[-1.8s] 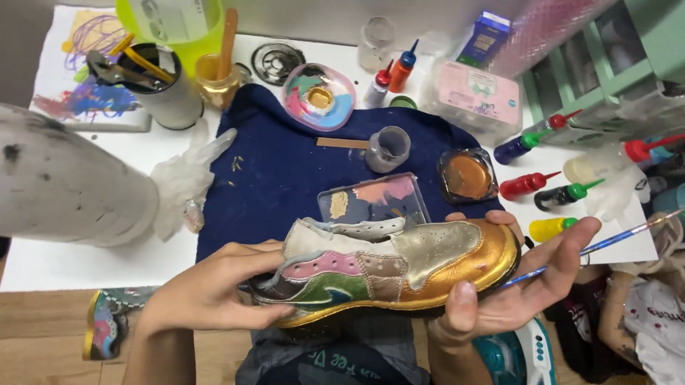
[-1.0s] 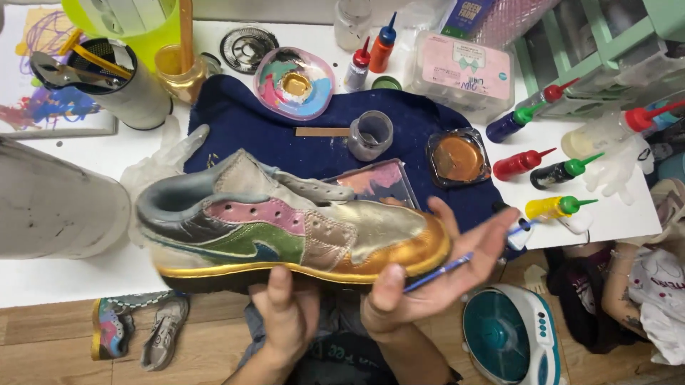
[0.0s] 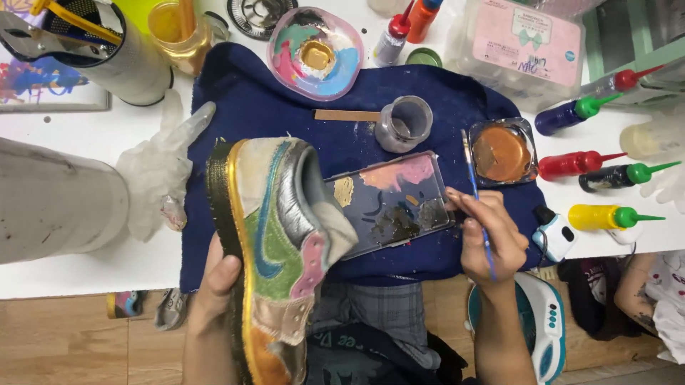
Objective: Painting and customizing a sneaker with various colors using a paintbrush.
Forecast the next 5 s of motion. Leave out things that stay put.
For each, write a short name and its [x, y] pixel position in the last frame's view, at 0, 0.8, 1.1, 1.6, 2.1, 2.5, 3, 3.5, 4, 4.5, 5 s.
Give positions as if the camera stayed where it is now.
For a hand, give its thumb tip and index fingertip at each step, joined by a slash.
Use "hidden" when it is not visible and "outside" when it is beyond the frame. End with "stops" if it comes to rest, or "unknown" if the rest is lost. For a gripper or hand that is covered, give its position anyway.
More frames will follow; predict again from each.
multicolored painted sneaker: [278, 262] [297, 242] [297, 242] [306, 239] stops
thin blue paintbrush: [479, 209] [434, 209] [434, 211] [440, 209] [480, 209] [448, 266] [432, 275] [429, 275] [434, 275] stops
left hand: [248, 251]/[255, 199] [258, 232]/[268, 175] [259, 230]/[266, 173] [269, 229]/[264, 165] [270, 227]/[281, 181] [263, 224]/[284, 191] [264, 224]/[282, 201] [262, 225]/[284, 200] [264, 225]/[285, 200] [261, 226]/[283, 204] [264, 227]/[285, 196]
right hand: [467, 216]/[460, 198] [419, 198]/[410, 197] [420, 199]/[410, 201] [422, 194]/[415, 197] [478, 203]/[469, 202] [445, 274]/[427, 263] [411, 278]/[396, 270] [408, 279]/[391, 272] [416, 279]/[402, 271] [408, 281]/[392, 271] [416, 279]/[398, 272]

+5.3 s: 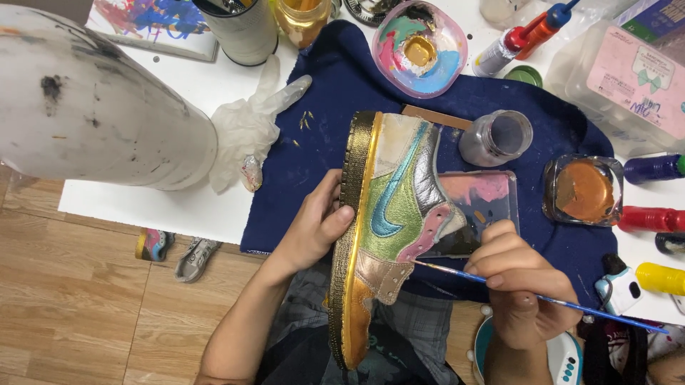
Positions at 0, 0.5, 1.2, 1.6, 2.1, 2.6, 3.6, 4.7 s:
multicolored painted sneaker: [387, 231] [386, 231] [387, 231] [370, 234] [367, 236] [369, 235] [377, 236] [387, 232]
thin blue paintbrush: [537, 296] [531, 297] [526, 299] [586, 289] [566, 257] [522, 234] [544, 249] [518, 301]
left hand: [353, 208]/[365, 185] [351, 207]/[354, 196] [353, 206]/[364, 183] [355, 210]/[357, 154] [349, 211]/[355, 155] [349, 211]/[352, 153] [371, 212]/[351, 156] [358, 211]/[365, 184]
right hand: [522, 297]/[494, 287] [515, 297]/[486, 286] [507, 296]/[475, 282] [593, 283]/[552, 280] [545, 227]/[532, 229] [494, 209]/[492, 211] [521, 222]/[511, 218] [505, 296]/[487, 285]

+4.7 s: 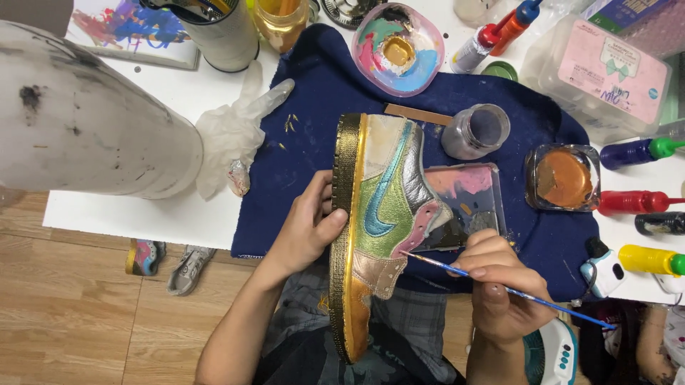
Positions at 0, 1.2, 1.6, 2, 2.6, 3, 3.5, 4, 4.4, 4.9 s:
thin blue paintbrush: [505, 289] [510, 293] [507, 295] [514, 295] [503, 305] [502, 303] [508, 303] [510, 304] [504, 308] [504, 310]
right hand: [493, 285]/[475, 275] [495, 288]/[479, 277] [491, 287]/[473, 276] [499, 293]/[481, 279] [485, 297]/[476, 286] [486, 292]/[476, 285] [493, 296]/[481, 285] [492, 296]/[482, 285] [479, 292]/[470, 285] [478, 297]/[463, 286]

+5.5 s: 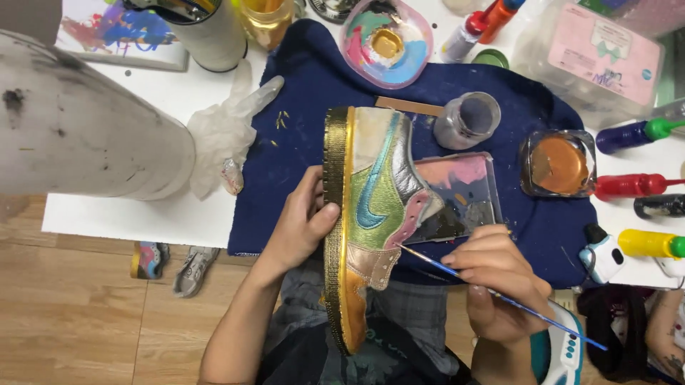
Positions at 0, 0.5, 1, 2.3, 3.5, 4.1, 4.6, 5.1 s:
multicolored painted sneaker: [370, 224] [370, 223] [365, 227] [284, 190] [321, 180] [334, 197] [357, 214] [362, 225]
thin blue paintbrush: [500, 296] [494, 294] [503, 296] [549, 251] [494, 224] [494, 219] [579, 242] [528, 273]
left hand: [338, 204]/[346, 177] [337, 204]/[345, 176] [339, 204]/[347, 170] [253, 219]/[279, 171] [317, 204]/[299, 182] [312, 205]/[303, 178] [322, 218]/[323, 178] [322, 220]/[336, 183]
right hand: [477, 283]/[464, 275] [471, 284]/[458, 276] [484, 286]/[469, 280] [534, 229]/[524, 230] [473, 201]/[466, 203] [479, 200]/[470, 204] [570, 237]/[557, 224] [506, 265]/[485, 249]

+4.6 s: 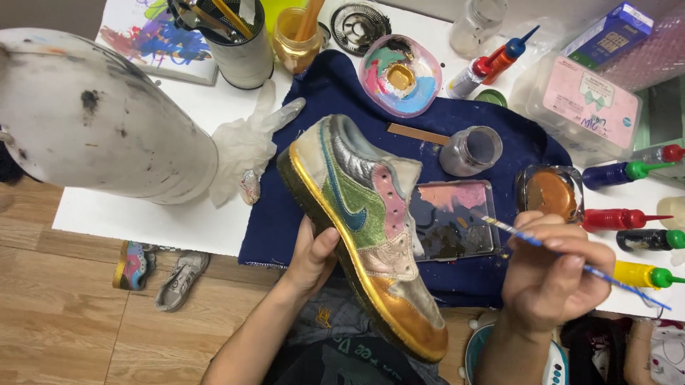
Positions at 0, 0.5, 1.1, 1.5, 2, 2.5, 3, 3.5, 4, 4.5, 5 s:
multicolored painted sneaker: [366, 230] [372, 240] [380, 258] [383, 257] [383, 256] [383, 256] [383, 256] [384, 256] [385, 255] [374, 257] [374, 256]
thin blue paintbrush: [576, 263] [536, 285] [558, 282] [550, 306] [538, 310] [532, 311] [537, 313] [538, 319] [530, 322] [543, 330] [536, 322]
left hand: [335, 231]/[334, 194] [337, 233]/[347, 199] [345, 242]/[364, 203] [346, 236]/[368, 201] [345, 233]/[368, 199] [345, 235]/[368, 196] [345, 235]/[368, 196] [346, 234]/[369, 195] [346, 235]/[369, 196] [346, 235]/[363, 204] [346, 235]/[367, 211]
right hand: [568, 258]/[555, 246] [517, 277]/[496, 264] [560, 286]/[522, 269] [525, 300]/[502, 284] [510, 297]/[490, 282] [505, 292]/[484, 278] [511, 297]/[490, 283] [512, 302]/[489, 290] [504, 303]/[481, 293] [500, 306]/[474, 293] [497, 300]/[474, 287]

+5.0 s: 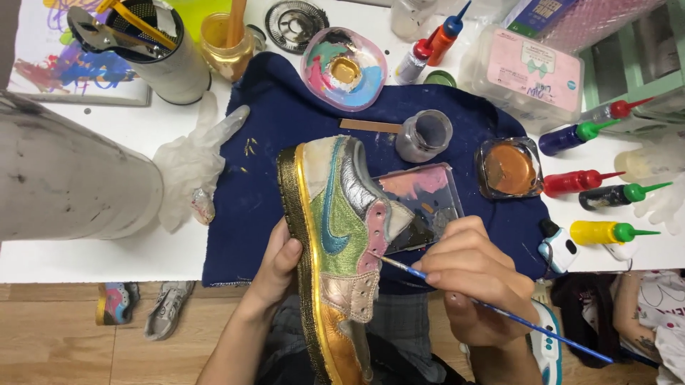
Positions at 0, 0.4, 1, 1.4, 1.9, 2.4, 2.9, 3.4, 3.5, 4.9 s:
multicolored painted sneaker: [337, 257] [346, 253] [346, 253] [345, 252] [345, 252] [335, 255] [327, 252] [320, 251] [320, 252] hidden
thin blue paintbrush: [487, 306] [482, 306] [485, 306] [493, 297] [500, 302] [540, 300] [486, 373] [518, 355] [539, 319] [509, 229]
left hand: [302, 241]/[326, 211] [301, 240]/[325, 195] [300, 239]/[324, 192] [300, 237]/[324, 194] [300, 235]/[325, 194] [298, 237]/[323, 206] [292, 243]/[317, 211] [285, 240]/[304, 210] [285, 240]/[303, 208] unknown
right hand: [448, 289]/[427, 278] [454, 291]/[433, 283] [459, 294]/[442, 283] [457, 285]/[443, 267] [468, 286]/[450, 273] [514, 291]/[488, 278] [503, 355]/[509, 351] [537, 355]/[515, 348] [558, 325]/[537, 318] [493, 208]/[475, 206]

